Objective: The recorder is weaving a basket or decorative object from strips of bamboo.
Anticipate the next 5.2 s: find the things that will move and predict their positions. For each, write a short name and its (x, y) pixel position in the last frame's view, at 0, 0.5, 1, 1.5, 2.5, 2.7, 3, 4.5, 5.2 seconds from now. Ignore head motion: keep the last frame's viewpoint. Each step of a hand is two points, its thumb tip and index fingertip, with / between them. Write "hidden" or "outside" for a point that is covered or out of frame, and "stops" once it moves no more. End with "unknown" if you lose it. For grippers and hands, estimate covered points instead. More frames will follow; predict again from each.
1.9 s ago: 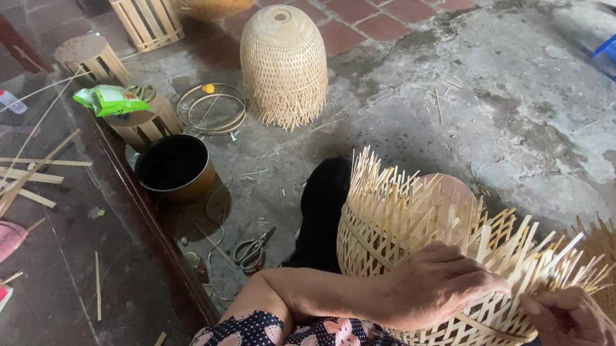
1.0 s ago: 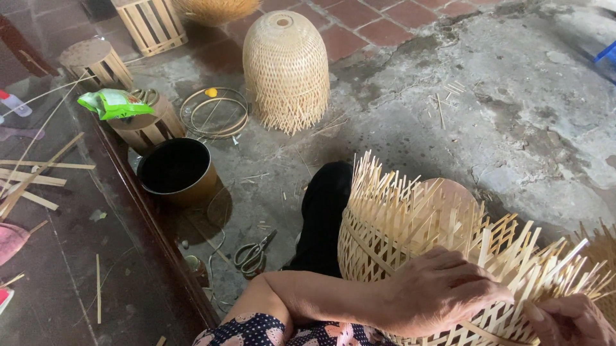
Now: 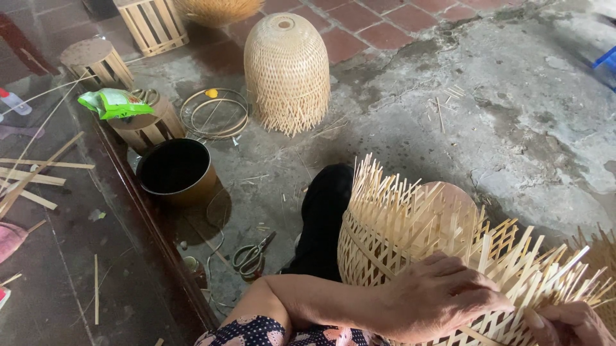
left hand: (486, 319)/(507, 301) (485, 321)/(507, 301) (485, 323)/(504, 303) (485, 325)/(503, 304) (484, 322)/(501, 305) (484, 324)/(502, 305) (484, 321)/(497, 307) (476, 308)/(495, 301) (472, 307)/(494, 298)
right hand: (530, 314)/(539, 320) (533, 317)/(541, 321) (535, 316)/(544, 317) (534, 319)/(545, 321) (533, 313)/(544, 317) (537, 315)/(548, 317) (521, 325)/(523, 318) (511, 304)/(524, 297) (501, 302)/(510, 287)

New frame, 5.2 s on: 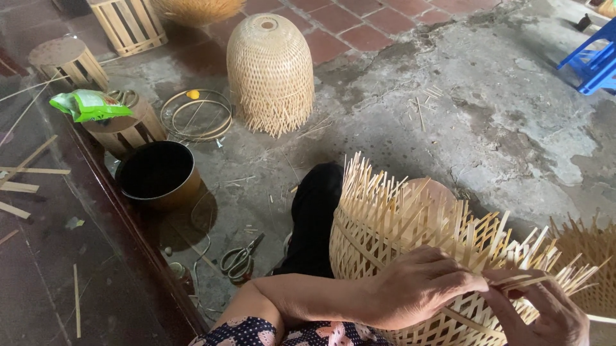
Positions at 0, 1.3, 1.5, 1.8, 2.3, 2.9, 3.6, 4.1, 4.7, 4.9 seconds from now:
long thin bamboo weaving strip: (597, 319) (587, 316) (587, 312) (591, 316) (586, 312) (586, 314) (584, 310) (585, 316) (601, 311) (606, 321)
left hand: (459, 297)/(479, 287) (451, 297)/(464, 285) (448, 297)/(464, 282) (450, 295)/(461, 284) (447, 293)/(460, 283) (447, 293)/(460, 285) (441, 288)/(459, 283) (445, 292)/(458, 285) (430, 269)/(429, 261) (431, 268)/(431, 260)
right hand: (485, 290)/(493, 276) (478, 287)/(490, 258) (472, 283)/(480, 261) (483, 281)/(497, 258) (474, 284)/(477, 267) (471, 279)/(479, 270) (473, 282)/(477, 268) (471, 281)/(481, 273) (474, 278)/(484, 273) (471, 279)/(476, 265)

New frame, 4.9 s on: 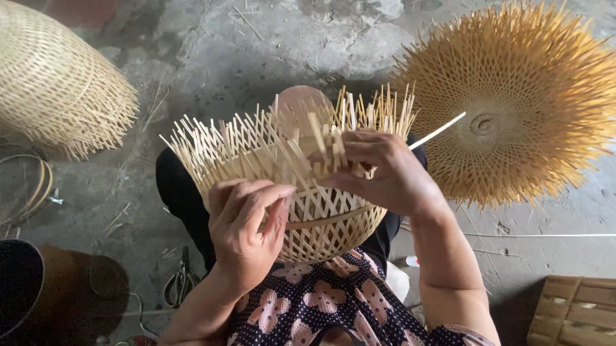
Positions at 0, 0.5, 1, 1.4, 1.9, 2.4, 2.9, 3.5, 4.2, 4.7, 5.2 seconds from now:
unfinished open-weave bamboo basket: (296, 181) (295, 183) (302, 180) (306, 182) (300, 174) (344, 168) (314, 164) (304, 168) (301, 173) (291, 173) (289, 181)
long thin bamboo weaving strip: (424, 140) (419, 138) (433, 132) (441, 132) (440, 134) (422, 135) (453, 122) (457, 118) (423, 140) (408, 150) (396, 158)
left hand: (291, 193)/(282, 189) (310, 180)/(298, 169) (315, 172)/(309, 154) (332, 177)/(324, 173) (311, 184)/(314, 147) (316, 164)/(330, 134) (329, 168)/(323, 116) (340, 166)/(336, 155) (342, 200)/(338, 177) (341, 200)/(338, 174) (176, 183)/(159, 166)
right hand: (322, 181)/(318, 165) (328, 193)/(327, 180) (342, 181)/(342, 169) (342, 186)/(340, 177) (344, 184)/(346, 174) (333, 181)/(325, 168) (368, 182)/(364, 176) (352, 159)/(358, 142) (372, 167)/(382, 165) (369, 165)/(381, 157) (424, 148)/(418, 134)

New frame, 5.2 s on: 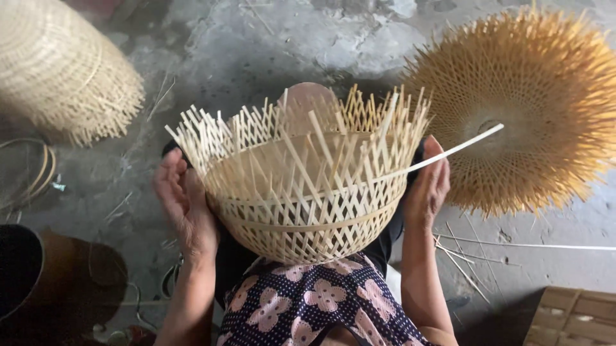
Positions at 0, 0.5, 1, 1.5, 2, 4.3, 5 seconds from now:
unfinished open-weave bamboo basket: (304, 183) (305, 178) (307, 185) (316, 177) (304, 174) (333, 176) (312, 175)
long thin bamboo weaving strip: (414, 167) (421, 162) (435, 157) (439, 157) (422, 157) hidden (474, 138)
left hand: (193, 178)/(178, 160) (287, 183)/(277, 175) (320, 179)/(308, 161) (294, 172)/(258, 144) (200, 180)/(195, 145) unknown
right hand: (441, 158)/(435, 143) (428, 179)/(430, 174) (328, 194)/(335, 180) (436, 180)/(439, 183) (422, 154)/(411, 135) (300, 189)/(302, 156) (352, 188)/(365, 168)

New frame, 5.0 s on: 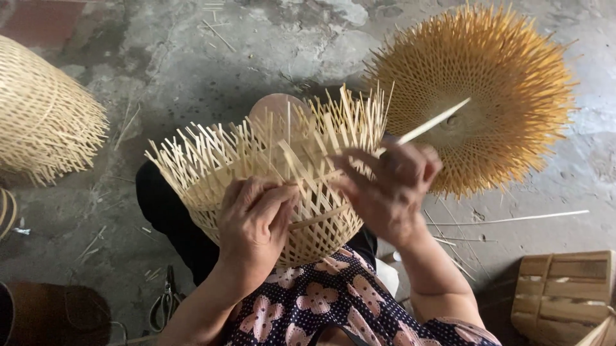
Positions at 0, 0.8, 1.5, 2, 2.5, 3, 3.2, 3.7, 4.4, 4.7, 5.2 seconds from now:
long thin bamboo weaving strip: (419, 132) (319, 185) (317, 187) (316, 184) (316, 184) (314, 184) (313, 184) (315, 183) (318, 178) (316, 180) (403, 150)
left hand: (297, 195)/(289, 192) (273, 206)/(263, 193) (270, 190)/(252, 180) (280, 187)/(263, 161) (278, 185)/(267, 186) (281, 185)/(272, 183) (288, 182)/(275, 172) (296, 175)/(271, 141) (310, 177)/(296, 142) (308, 186)/(301, 184) (306, 188)/(302, 175)
right hand: (318, 192)/(327, 171) (338, 177)/(354, 169) (335, 179)/(353, 172) (336, 178)/(351, 173) (334, 179)/(352, 174) (331, 177)/(348, 172) (328, 178)/(346, 173) (329, 180)/(345, 173) (325, 177)/(346, 173) (328, 173)/(347, 169) (387, 169)/(387, 173)

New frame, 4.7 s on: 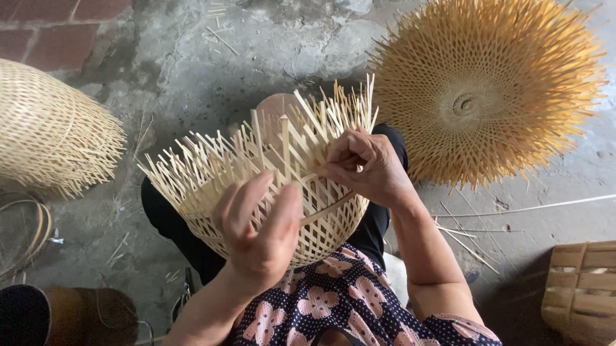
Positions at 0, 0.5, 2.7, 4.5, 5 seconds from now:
unfinished open-weave bamboo basket: (271, 187) (278, 183) (271, 177) (271, 174) (313, 168)
long thin bamboo weaving strip: (308, 178) (392, 141) hidden hidden (372, 137)
left hand: (296, 185)/(279, 186) (297, 187)/(289, 175) (226, 202)/(227, 182) (204, 165)/(200, 151) unknown
right hand: (320, 170)/(339, 165) (381, 161)/(382, 166) (311, 182)/(301, 188) (326, 170)/(329, 161) (289, 223)/(295, 213)

